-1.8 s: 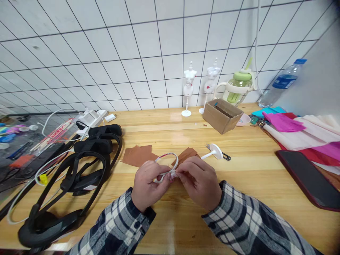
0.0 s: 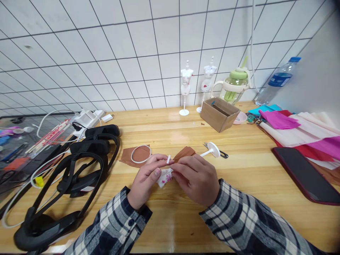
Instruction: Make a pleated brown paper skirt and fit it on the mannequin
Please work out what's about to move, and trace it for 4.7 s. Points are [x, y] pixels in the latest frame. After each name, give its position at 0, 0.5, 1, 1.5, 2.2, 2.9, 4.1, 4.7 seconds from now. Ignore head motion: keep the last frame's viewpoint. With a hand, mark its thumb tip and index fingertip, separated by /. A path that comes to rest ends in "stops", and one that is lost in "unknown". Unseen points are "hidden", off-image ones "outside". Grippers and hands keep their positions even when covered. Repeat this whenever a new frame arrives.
small white tape strip: [168, 159] [173, 163] [172, 167] [173, 167] [171, 167] stops
left hand: [161, 170]/[172, 162] [171, 178]/[177, 171] [170, 174]/[175, 174] [171, 175]/[176, 172] [169, 176]/[175, 171] [167, 170]/[168, 176] [168, 171]/[170, 173] [169, 173]/[172, 175]

